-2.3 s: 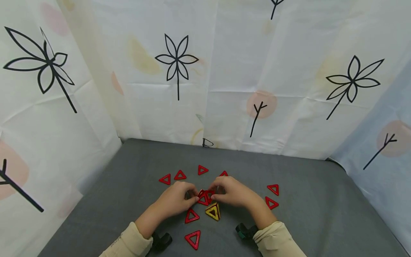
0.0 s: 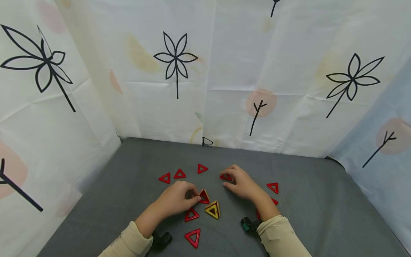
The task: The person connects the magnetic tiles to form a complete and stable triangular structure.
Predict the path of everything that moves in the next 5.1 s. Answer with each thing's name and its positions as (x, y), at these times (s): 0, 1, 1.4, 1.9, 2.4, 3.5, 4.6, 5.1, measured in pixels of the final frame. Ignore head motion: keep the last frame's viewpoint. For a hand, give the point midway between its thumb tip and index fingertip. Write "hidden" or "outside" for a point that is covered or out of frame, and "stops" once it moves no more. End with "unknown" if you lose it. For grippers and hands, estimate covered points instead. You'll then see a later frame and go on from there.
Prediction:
red and yellow triangular tile: (226, 178) (225, 181) (223, 183) (222, 185) (220, 185) (213, 192) (210, 193) (208, 193)
left hand: (199, 201) (203, 193) (203, 194) (201, 196) stops
right hand: (221, 180) (225, 183) (222, 185) (222, 188) (221, 187) (212, 193) (208, 193) (206, 194)

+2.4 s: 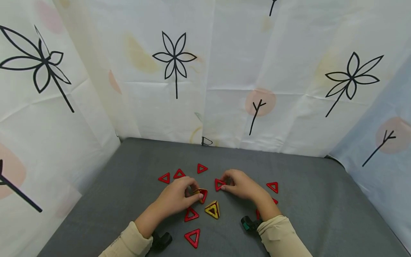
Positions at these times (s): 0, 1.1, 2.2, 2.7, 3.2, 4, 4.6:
red and yellow triangular tile: (220, 185) (213, 191) (209, 193) stops
right hand: (220, 187) (212, 192) (208, 193) stops

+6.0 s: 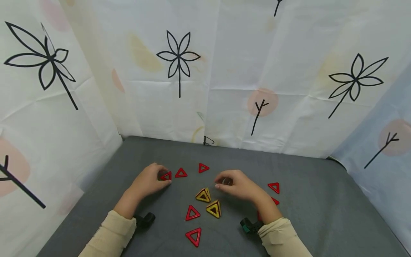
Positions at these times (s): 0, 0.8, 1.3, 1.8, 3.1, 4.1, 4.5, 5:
red and yellow triangular tile: (166, 176) (167, 183) (175, 186) (182, 187) (185, 188) (188, 185) stops
red and yellow triangular tile: (274, 202) (274, 202) (274, 202) (271, 201) (262, 199) (258, 199) (257, 199) (255, 198)
left hand: (168, 178) (166, 187) (175, 190) (181, 191) (184, 191) stops
right hand: (215, 186) (240, 185) (265, 194) (272, 204) (262, 202) (259, 203) (257, 202) (255, 201)

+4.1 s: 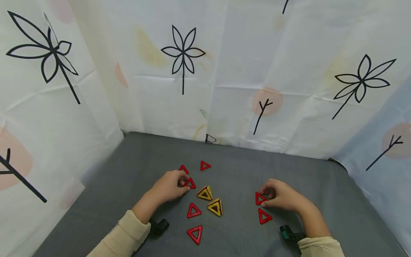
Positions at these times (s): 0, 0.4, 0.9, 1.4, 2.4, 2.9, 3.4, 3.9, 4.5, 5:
red and yellow triangular tile: (190, 183) (190, 184) (190, 183) (190, 184) (201, 181) (205, 180) (205, 180) (212, 182) stops
red and yellow triangular tile: (261, 198) (259, 198) (257, 197) (255, 194) (229, 177) (224, 180) stops
left hand: (188, 187) (188, 187) (188, 187) (188, 187) (200, 183) (202, 183) (200, 183) (205, 184) stops
right hand: (261, 202) (259, 202) (258, 200) (255, 197) (228, 178) (222, 180) stops

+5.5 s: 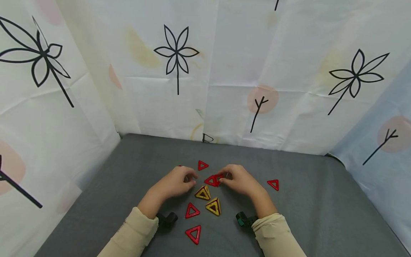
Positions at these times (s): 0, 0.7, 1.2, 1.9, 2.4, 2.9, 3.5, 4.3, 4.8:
red and yellow triangular tile: (212, 181) (215, 179) (215, 179) (214, 180) (212, 180) (208, 180) (205, 181) stops
red and yellow triangular tile: (220, 178) (222, 177) (222, 177) (222, 178) (219, 178) (213, 179) (210, 179) stops
red and yellow triangular tile: (192, 211) (193, 210) (191, 208) (190, 182) (193, 175) (193, 175) (195, 174) (200, 176) (200, 176)
left hand: (196, 183) (191, 209) (188, 211) (189, 185) (193, 177) (193, 175) (195, 176) (198, 176) (199, 177)
right hand: (218, 179) (222, 177) (222, 178) (220, 178) (218, 179) (213, 179) (210, 179) stops

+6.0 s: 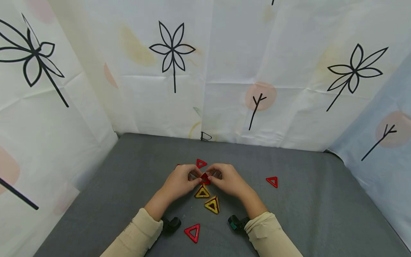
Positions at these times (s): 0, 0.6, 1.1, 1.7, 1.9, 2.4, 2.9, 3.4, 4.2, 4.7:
right hand: (206, 176) (207, 178) (208, 181) (208, 181) (208, 181) (207, 181) (207, 180) (206, 181) (222, 171) (248, 166)

